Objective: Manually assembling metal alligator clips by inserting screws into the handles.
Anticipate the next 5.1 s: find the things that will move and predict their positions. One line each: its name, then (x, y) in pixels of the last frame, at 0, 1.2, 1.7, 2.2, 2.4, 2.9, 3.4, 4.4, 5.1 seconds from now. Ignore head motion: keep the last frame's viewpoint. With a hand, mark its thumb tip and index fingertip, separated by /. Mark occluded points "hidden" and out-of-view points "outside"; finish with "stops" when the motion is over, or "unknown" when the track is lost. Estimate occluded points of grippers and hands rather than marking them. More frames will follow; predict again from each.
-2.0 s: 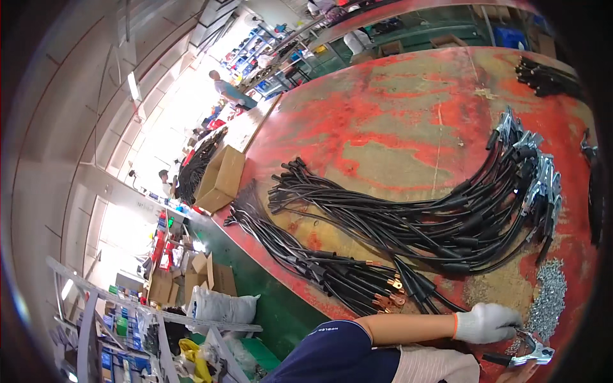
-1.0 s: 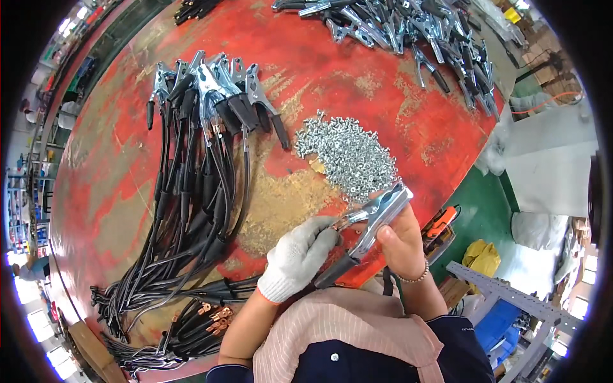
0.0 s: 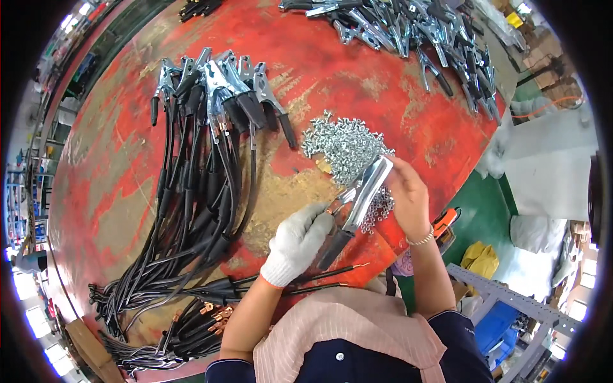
metal alligator clip with black grip: (362, 203) (375, 210) (373, 221) (398, 242) (394, 243) (375, 239) (356, 192) (299, 163) (288, 174)
left hand: (326, 220)/(326, 212) (330, 225)/(329, 210) (329, 234)/(332, 220) (341, 246)/(349, 214) (338, 248)/(347, 216) (345, 248)/(347, 219) (323, 212)/(322, 187) (297, 195)/(303, 177) (288, 199)/(296, 185)
right hand: (384, 178)/(379, 163) (355, 204)/(347, 191) (355, 215)/(344, 207) (367, 231)/(358, 227) (358, 234)/(352, 234) (366, 223)/(359, 222) (371, 219)/(368, 204) (392, 218)/(397, 205) (379, 231)/(383, 223)

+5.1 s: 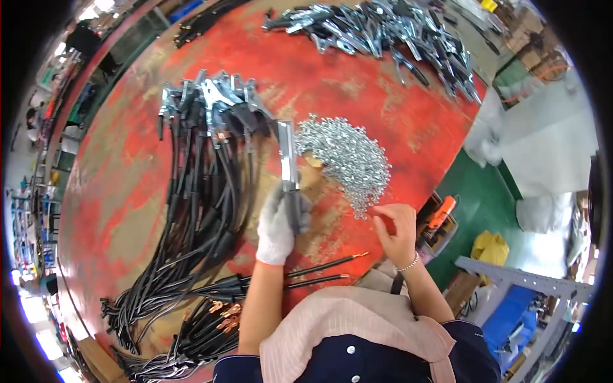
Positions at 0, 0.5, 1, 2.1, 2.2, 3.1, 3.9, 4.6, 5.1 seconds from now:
metal alligator clip with black grip: (289, 170) (304, 175) (329, 178) (333, 176) (334, 176) (333, 178) (333, 168) (311, 183) (309, 183)
small silver nut: hidden (367, 218) (347, 195) hidden hidden hidden hidden hidden hidden
left hand: (290, 192)/(297, 181) (302, 198)/(303, 181) (312, 202)/(315, 186) (315, 202)/(318, 186) (315, 203)/(318, 186) (315, 205)/(317, 188) (323, 197)/(320, 180) (306, 202)/(309, 193) (303, 201)/(305, 187)
right hand: (379, 218)/(381, 210) (372, 224)/(375, 218) (352, 200)/(354, 193) (318, 193)/(322, 187) (317, 195)/(323, 188) (317, 196)/(318, 186) (326, 189)/(329, 182) (319, 204)/(310, 188) (310, 201)/(312, 188)

